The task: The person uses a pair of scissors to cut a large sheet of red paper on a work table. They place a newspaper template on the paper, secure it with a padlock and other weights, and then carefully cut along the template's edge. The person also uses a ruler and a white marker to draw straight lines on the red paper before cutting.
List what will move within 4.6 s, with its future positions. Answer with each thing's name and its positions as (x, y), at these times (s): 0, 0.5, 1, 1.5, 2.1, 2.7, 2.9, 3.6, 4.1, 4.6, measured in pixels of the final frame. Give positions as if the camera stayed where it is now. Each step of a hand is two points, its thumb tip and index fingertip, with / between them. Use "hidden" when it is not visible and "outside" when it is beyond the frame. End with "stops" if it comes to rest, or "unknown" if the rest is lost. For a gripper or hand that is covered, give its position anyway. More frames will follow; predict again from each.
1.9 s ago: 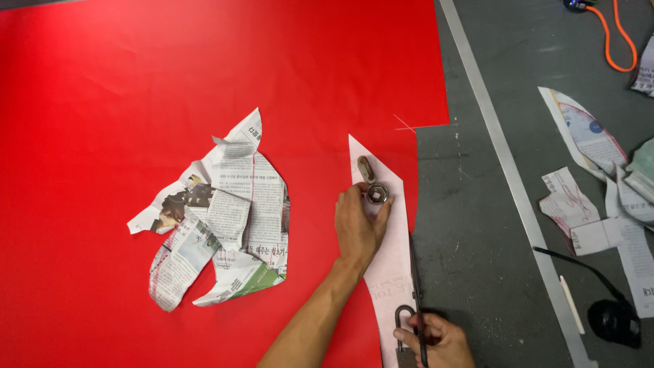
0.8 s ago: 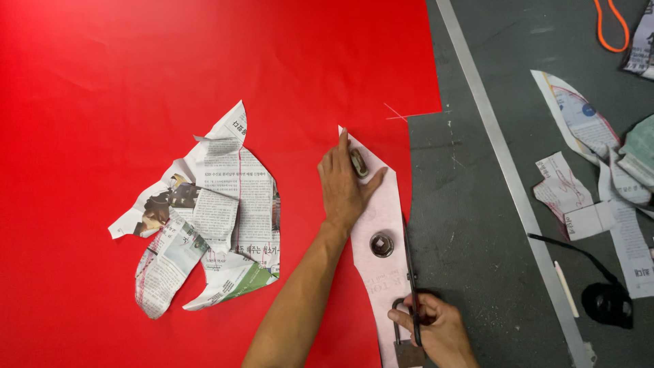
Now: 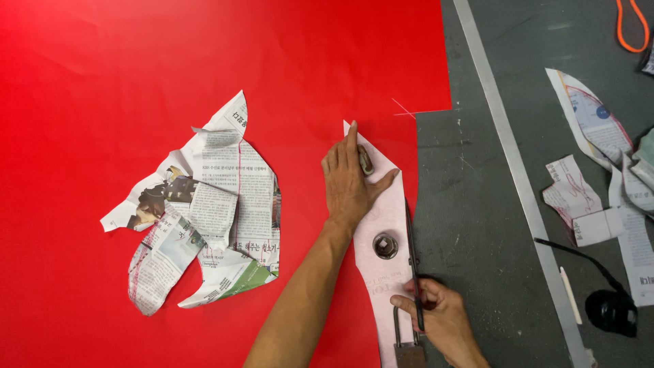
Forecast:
red and black handled scissors: (413, 263) (414, 246) (413, 230) (444, 203) (444, 199) (427, 187) (417, 177) (402, 163) (393, 153) (427, 177)
left hand: (397, 175)/(350, 125) (388, 165)/(358, 129) (384, 160)/(357, 134) (376, 158)/(352, 130) (373, 155)/(349, 127) (373, 154)/(347, 126) (371, 154)/(345, 124) (367, 153)/(344, 126) (369, 154)/(346, 129) (378, 159)/(358, 131)
right hand: (394, 300)/(403, 293) (394, 281)/(401, 278) (396, 268)/(401, 263) (454, 247)/(459, 236) (452, 245)/(462, 231) (434, 231)/(444, 218) (422, 219)/(430, 207) (406, 203)/(416, 196) (395, 193)/(404, 185) (425, 224)/(446, 204)

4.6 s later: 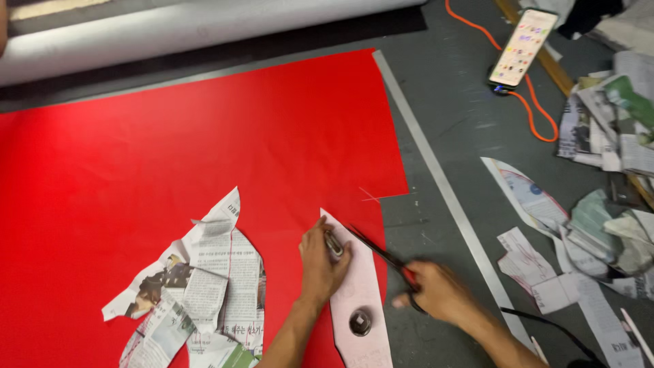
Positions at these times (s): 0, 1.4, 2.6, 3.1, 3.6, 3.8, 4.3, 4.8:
red and black handled scissors: (393, 262) (474, 349) (481, 346) stops
round metal socket weight: (361, 322) (395, 342) (421, 327) stops
short thick brass padlock: (333, 243) (427, 296) stops
white marker pencil: (539, 350) hidden outside outside outside outside outside outside
pale pink pattern piece with red reverse: (364, 342) (364, 342) (370, 335) (360, 324) stops
left hand: (349, 247)/(329, 224) (397, 365)/(393, 331) outside outside outside outside outside outside
right hand: (397, 308)/(416, 287) outside/(495, 365) outside outside outside outside outside outside

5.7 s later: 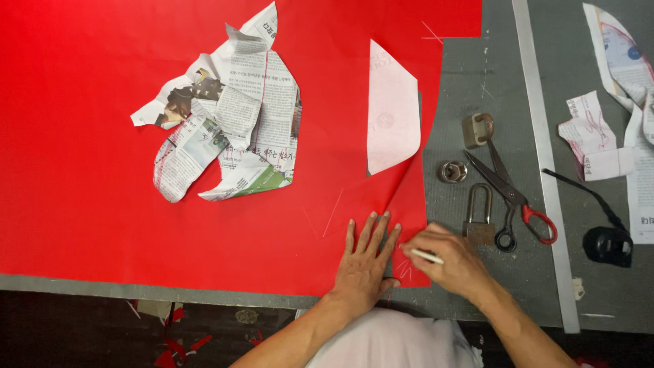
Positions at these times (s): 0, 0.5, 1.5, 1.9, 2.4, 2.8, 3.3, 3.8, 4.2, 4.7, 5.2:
white marker pencil: (424, 256) (435, 234) (345, 254) (362, 246) (369, 244) (373, 231) (382, 219) (437, 217) (436, 225) (455, 225) (496, 315)
pale pink pattern piece with red reverse: (392, 153) (392, 153) (385, 160) (386, 160) (385, 158) (379, 143) (384, 146) (386, 147) (394, 140) (393, 198) (425, 227)
cut-out red piece with pale backing: (411, 204) (411, 204) (411, 204) (411, 204) (411, 204) (411, 204) (411, 204) (411, 204) (408, 250) (429, 268) (409, 283)
left hand: (400, 287)/(397, 225) (398, 287)/(395, 226) (320, 244)/(336, 217) (321, 244)/(335, 217) (320, 243)/(334, 215) (341, 244)/(345, 207) (344, 249)/(351, 207) (365, 229)/(364, 201) (431, 188)/(399, 147) (388, 202)/(396, 189) (294, 194)/(305, 182)
right hand: (410, 255)/(406, 248) (420, 238)/(416, 228) (337, 254)/(330, 243) (351, 243)/(347, 234) (359, 241)/(355, 235) (360, 228)/(356, 219) (370, 223)/(367, 215) (419, 207)/(420, 186) (408, 221)/(421, 201) (430, 225)/(439, 198) (463, 299)/(477, 290)

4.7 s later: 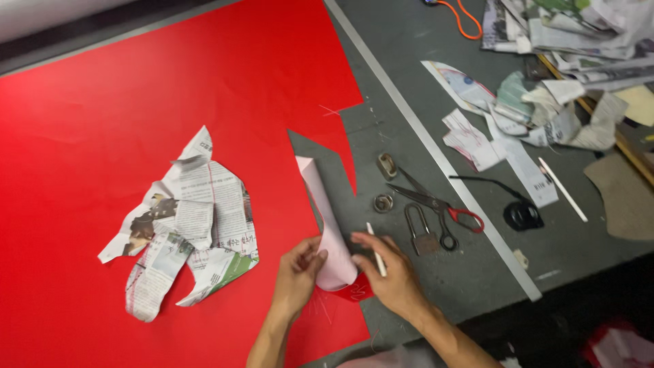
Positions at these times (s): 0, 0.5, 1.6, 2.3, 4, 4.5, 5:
white marker pencil: (377, 251) (446, 318) (437, 341) (394, 300) hidden (511, 159) (580, 166)
pale pink pattern piece with red reverse: (332, 250) (367, 267) hidden hidden hidden hidden hidden
cut-out red piece with pale backing: (354, 289) (342, 317) hidden hidden hidden hidden hidden
bunch of newspaper pattern pieces: (187, 223) (187, 223) (200, 215) (215, 212) (180, 214) stops
left hand: (326, 254)/(330, 241) (244, 277)/(252, 263) (204, 291)/(182, 268) (259, 306)/(258, 297) (245, 261)/(230, 249) (269, 255)/(255, 236) (241, 250)/(226, 239)
right hand: (359, 259)/(357, 235) (417, 315)/(426, 302) (427, 348)/(428, 326) (382, 305)/(379, 290) (481, 181)/(487, 176) (497, 166)/(495, 157) (561, 166)/(568, 161)

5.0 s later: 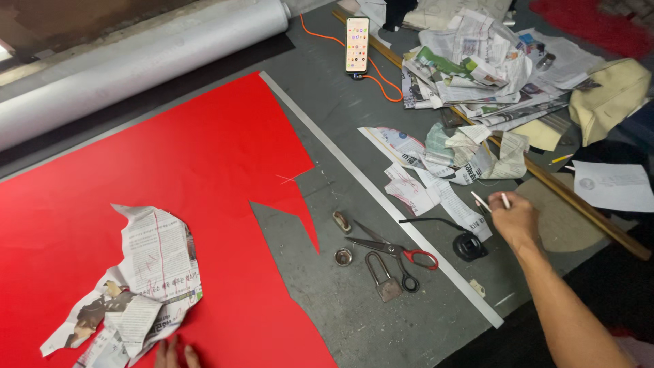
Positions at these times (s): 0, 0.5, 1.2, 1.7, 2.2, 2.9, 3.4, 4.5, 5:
white marker pencil: (505, 201) (481, 199) (345, 308) (285, 355) outside outside outside hidden hidden
long metal ruler: (365, 184) (365, 184) (365, 184) (365, 184) (365, 184) (365, 184) (365, 184) (365, 184) (278, 300)
long curved newspaper template: (431, 184) (435, 174) (285, 357) (206, 329) (209, 362) (240, 315) (246, 327) (248, 329) (237, 328)
left hand: (191, 331)/(174, 321) (236, 352)/(226, 340) outside (222, 341)/(211, 319) (206, 329)/(183, 308) (231, 288)/(222, 267) (249, 363)/(232, 338) outside/(252, 358) outside
right hand: (489, 203)/(495, 198) (461, 208)/(475, 199) (329, 320)/(320, 298) outside/(269, 341) outside/(278, 365) outside outside unknown

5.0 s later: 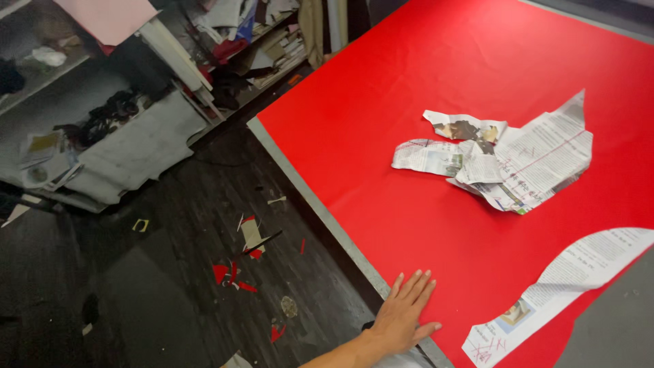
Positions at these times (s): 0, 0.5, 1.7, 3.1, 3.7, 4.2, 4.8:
long metal ruler: (615, 299) (420, 245) (387, 247) (389, 256) stops
long curved newspaper template: (557, 286) (557, 286) (557, 286) (557, 286) (557, 286) (558, 271) (556, 275)
left hand: (439, 324)/(431, 278) (411, 301)/(422, 257) (390, 276)/(397, 263) (394, 278)/(401, 266) (441, 295)/(456, 281) (481, 330)/(513, 308) (497, 322)/(516, 308)

